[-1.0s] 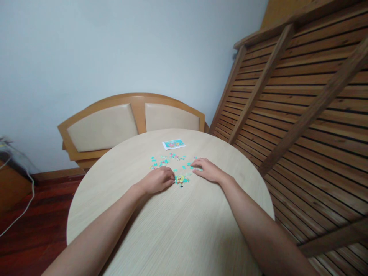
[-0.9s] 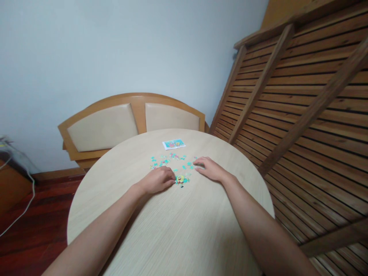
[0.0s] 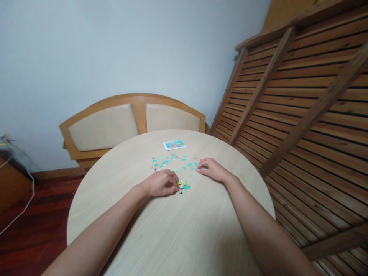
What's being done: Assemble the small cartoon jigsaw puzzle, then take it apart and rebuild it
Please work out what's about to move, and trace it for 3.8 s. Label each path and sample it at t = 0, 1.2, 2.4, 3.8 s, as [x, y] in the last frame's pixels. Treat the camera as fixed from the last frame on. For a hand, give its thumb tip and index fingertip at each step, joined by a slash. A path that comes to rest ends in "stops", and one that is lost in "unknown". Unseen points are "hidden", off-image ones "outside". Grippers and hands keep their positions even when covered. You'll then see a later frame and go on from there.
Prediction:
teal patterned jigsaw piece: hidden [178, 174] [173, 182] hidden
left hand: [177, 190]/[179, 191] [177, 173]/[179, 172] [172, 185]/[172, 184] [176, 181]/[179, 181]

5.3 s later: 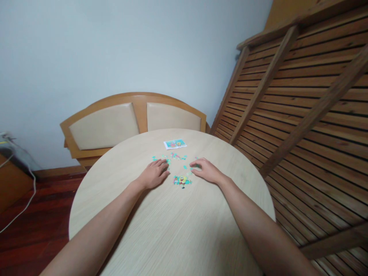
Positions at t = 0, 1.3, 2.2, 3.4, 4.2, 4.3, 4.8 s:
left hand: [169, 172]/[169, 166] [166, 170]/[167, 162] [165, 170]/[164, 160] [153, 166]/[156, 163] [157, 164]/[158, 163] [157, 164]/[158, 163] [162, 165]/[164, 166]
right hand: [193, 170]/[190, 166] [177, 161]/[175, 158] [179, 156]/[175, 155] [168, 160]/[167, 161] [184, 171]/[181, 170] [184, 177]/[181, 175] [189, 178]/[184, 173]

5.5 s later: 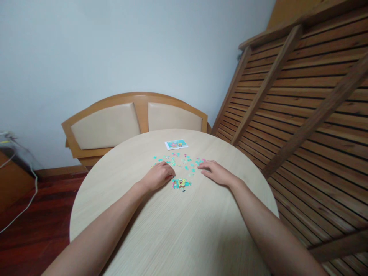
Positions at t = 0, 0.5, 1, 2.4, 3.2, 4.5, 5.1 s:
pale turquoise jigsaw piece: [174, 175] [172, 176] [171, 177] [176, 185] stops
left hand: [174, 176]/[176, 178] [173, 177]/[171, 177] [170, 178]/[172, 177] [174, 186]/[174, 189] [177, 186]/[175, 187] [168, 178]/[172, 175] [159, 175]/[160, 173]
right hand: [201, 172]/[197, 169] [185, 189]/[180, 184] [188, 190]/[183, 187] [188, 183]/[183, 180] [188, 184]/[184, 181] [191, 182]/[185, 176] [212, 169]/[210, 169]

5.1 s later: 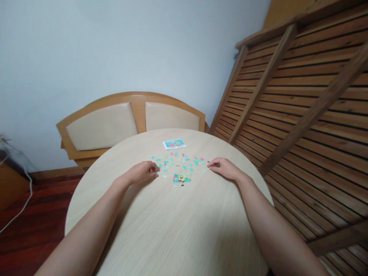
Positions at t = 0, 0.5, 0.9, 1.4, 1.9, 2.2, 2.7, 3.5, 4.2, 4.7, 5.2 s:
partly assembled cartoon jigsaw: [182, 179] [182, 179] [182, 179] [182, 179] [182, 180] [181, 182] [180, 182] [181, 180] [182, 180] [182, 186] [181, 187]
jigsaw piece with black patch: [208, 162] [208, 162] [209, 161] [207, 165] [183, 175] [180, 179] [178, 182] [178, 184] [179, 185] [178, 192] [178, 193]
left hand: [157, 174]/[158, 173] [158, 175]/[158, 175] [162, 176]/[164, 173] [175, 185]/[182, 177] [176, 188]/[185, 180] [174, 187]/[184, 180] [173, 187]/[184, 181] [179, 183]/[182, 179] [179, 182]/[181, 179] [180, 188]/[182, 185] [169, 182]/[173, 179]
right hand: [209, 168]/[207, 168] [206, 171]/[207, 171] [210, 165]/[208, 162] [207, 167]/[207, 167] [185, 178]/[182, 178] [182, 181]/[179, 181] [181, 183]/[177, 183] [187, 178]/[184, 180] [206, 171]/[204, 170] [202, 175]/[201, 175] [204, 177]/[200, 176]

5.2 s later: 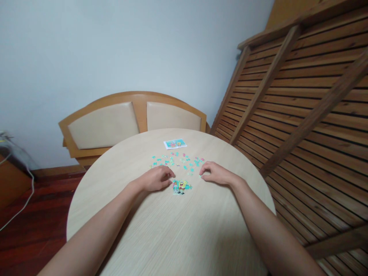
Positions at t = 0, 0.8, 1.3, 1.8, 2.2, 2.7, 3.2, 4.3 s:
left hand: [170, 182]/[174, 178] [156, 167]/[155, 162] [162, 167]/[162, 162] [169, 171]/[170, 165] [164, 168]/[166, 166] [168, 167]/[168, 160] [169, 173]/[172, 169] [172, 176]/[170, 176]
right hand: [204, 178]/[200, 177] [203, 173]/[199, 173] [201, 172]/[198, 172] [199, 173]/[195, 172] [199, 173]/[195, 172] [199, 173]/[195, 172] [197, 173]/[194, 172] [179, 184]/[179, 182]

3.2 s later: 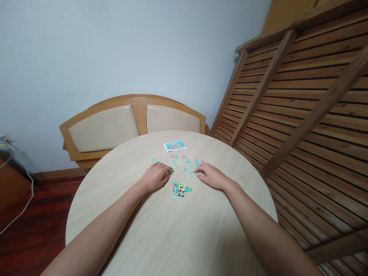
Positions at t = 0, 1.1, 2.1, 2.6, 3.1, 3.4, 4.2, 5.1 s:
pink and teal jigsaw piece: hidden hidden [171, 180] [173, 180] [173, 181] [171, 180] [169, 176] [152, 167]
left hand: [169, 176]/[172, 172] [172, 179]/[170, 179] [171, 181]/[172, 181] [172, 180]/[174, 183] [172, 181]/[173, 184] [171, 182]/[172, 185] [166, 176]/[168, 179] [151, 168]/[151, 168]
right hand: [197, 175]/[194, 174] [178, 187]/[179, 185] [178, 189]/[175, 187] stops

